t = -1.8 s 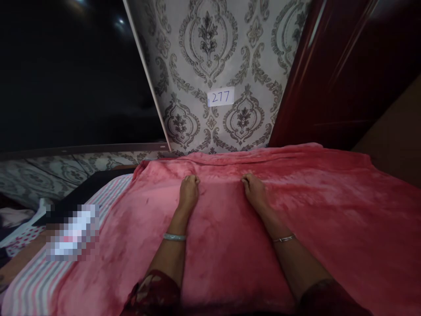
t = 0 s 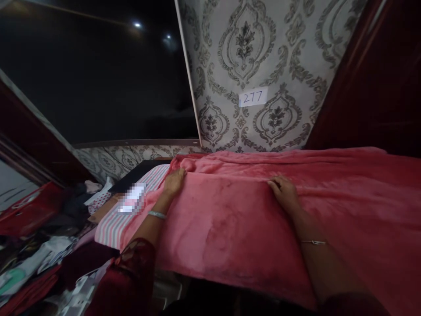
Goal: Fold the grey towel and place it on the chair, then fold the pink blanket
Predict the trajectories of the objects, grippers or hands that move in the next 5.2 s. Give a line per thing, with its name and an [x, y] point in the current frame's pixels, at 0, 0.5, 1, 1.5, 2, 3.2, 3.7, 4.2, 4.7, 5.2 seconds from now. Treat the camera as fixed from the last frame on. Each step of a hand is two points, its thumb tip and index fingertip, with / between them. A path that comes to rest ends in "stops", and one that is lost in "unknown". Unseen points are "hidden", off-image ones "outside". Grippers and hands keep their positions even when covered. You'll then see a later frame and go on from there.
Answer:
pink fleece blanket: [257, 215] [258, 213] [257, 207] [260, 198] [266, 195] [257, 213] [262, 223] [258, 217] [255, 213] [255, 212]
left hand: [183, 174]/[184, 176] [210, 173]/[208, 171] [244, 176]/[242, 177] [244, 172]/[241, 173] [239, 168]/[237, 167] [205, 222]/[210, 222] [191, 215]/[193, 208] [193, 200]/[191, 198] [192, 197]/[190, 194] [192, 199]/[192, 197]
right hand: [268, 181]/[268, 184] [269, 179]/[268, 183] [265, 177]/[262, 179] [361, 188]/[345, 184] [402, 186]/[383, 185] outside outside [415, 301]/[390, 273] [408, 284]/[394, 277] outside

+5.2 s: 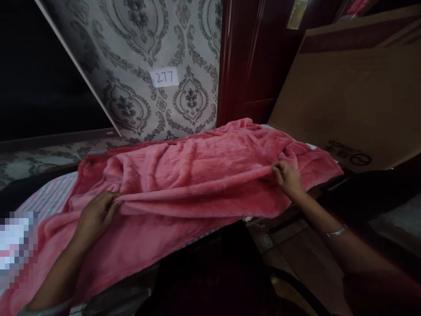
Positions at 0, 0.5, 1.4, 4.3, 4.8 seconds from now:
pink fleece blanket: [187, 184] [189, 184] [184, 184] hidden [201, 166]
right hand: [271, 169]/[269, 170] [267, 170]/[260, 173] [264, 174]/[262, 176] unknown

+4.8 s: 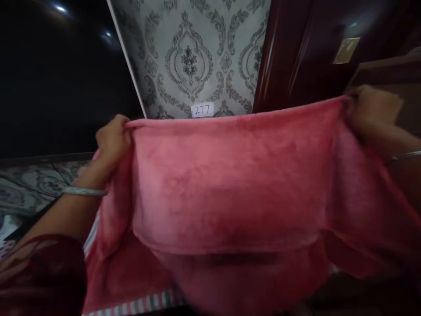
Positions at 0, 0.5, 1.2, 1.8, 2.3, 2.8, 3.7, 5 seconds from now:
pink fleece blanket: [227, 193] [223, 201] [233, 201] [229, 211] [228, 212] [229, 210] [226, 214] [222, 212]
right hand: [341, 88]/[340, 99] [265, 158]/[263, 158] [256, 207]/[245, 193] [255, 189]/[247, 184] [274, 218]/[267, 213] [219, 236]/[209, 227] [261, 196]/[256, 190] [258, 236]/[252, 229]

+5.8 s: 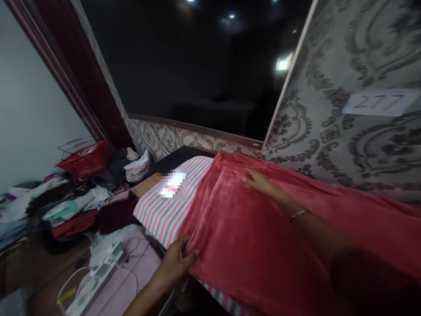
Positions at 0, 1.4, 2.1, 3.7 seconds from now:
pink fleece blanket: [309, 241] [255, 210] [320, 253] [337, 246]
left hand: [203, 249]/[200, 245] [179, 212]/[176, 214] [181, 210]/[176, 208] unknown
right hand: [244, 179]/[241, 170] [228, 166]/[228, 164] [289, 184]/[288, 177] unknown

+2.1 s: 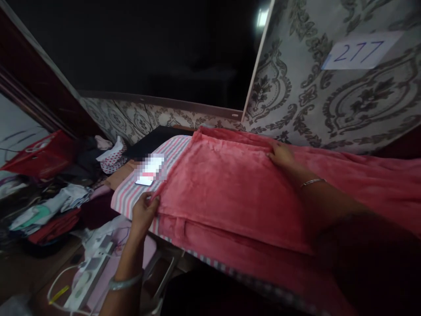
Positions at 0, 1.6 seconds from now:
pink fleece blanket: [289, 211] [303, 203]
right hand: [266, 154]/[265, 147] outside

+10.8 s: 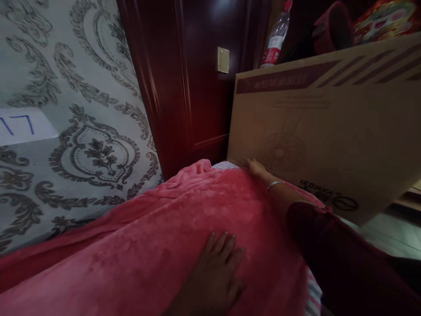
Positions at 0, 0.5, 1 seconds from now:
right hand: [246, 168]/[244, 161] [248, 156]/[246, 155] [236, 167]/[237, 164]

